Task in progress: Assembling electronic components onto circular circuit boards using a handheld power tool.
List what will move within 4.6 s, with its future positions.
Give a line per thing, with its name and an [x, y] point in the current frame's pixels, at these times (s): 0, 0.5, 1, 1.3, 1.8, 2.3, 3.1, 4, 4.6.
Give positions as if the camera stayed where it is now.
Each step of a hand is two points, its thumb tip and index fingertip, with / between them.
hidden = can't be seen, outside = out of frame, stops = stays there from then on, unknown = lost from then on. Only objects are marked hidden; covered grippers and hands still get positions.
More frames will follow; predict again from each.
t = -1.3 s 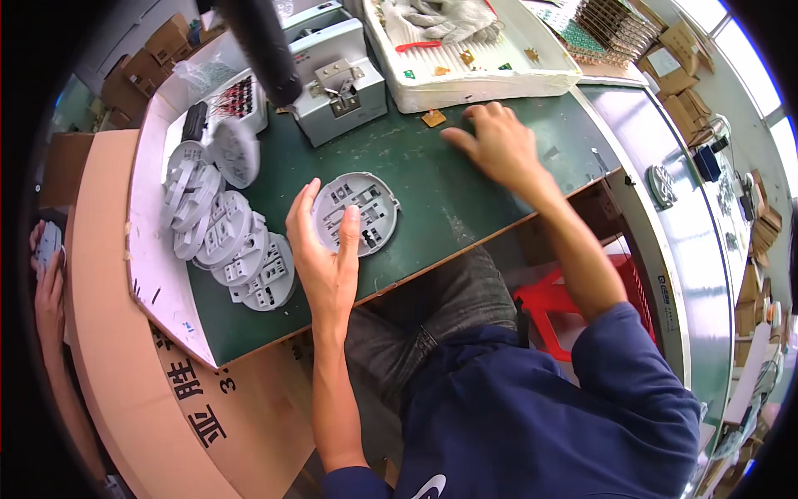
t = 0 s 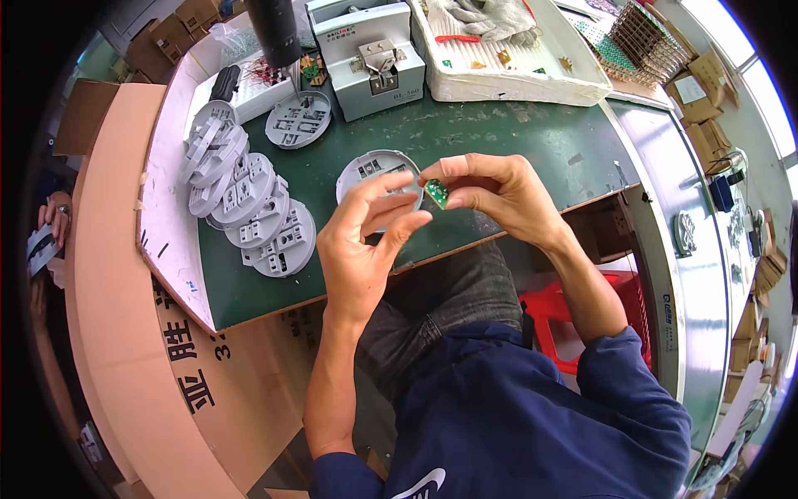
small green circuit board: [436, 192] [445, 201] [439, 200] [409, 150] [368, 166] stops
black electric screwdriver: [274, 31] [274, 31] [274, 31] [274, 31] [274, 31] [274, 31] [380, 13] [370, 78] [339, 89]
left hand: [420, 208]/[404, 175] [429, 213]/[431, 196] [426, 213]/[422, 195] [410, 216]/[355, 161] [419, 219]/[351, 160] [424, 219]/[362, 170] stops
right hand: [445, 204]/[425, 178] [448, 215]/[431, 186] [444, 216]/[424, 188] [422, 164]/[411, 140] [381, 171]/[372, 149] [388, 117]/[384, 84] outside [316, 69]/[319, 57] [288, 97]/[298, 75]

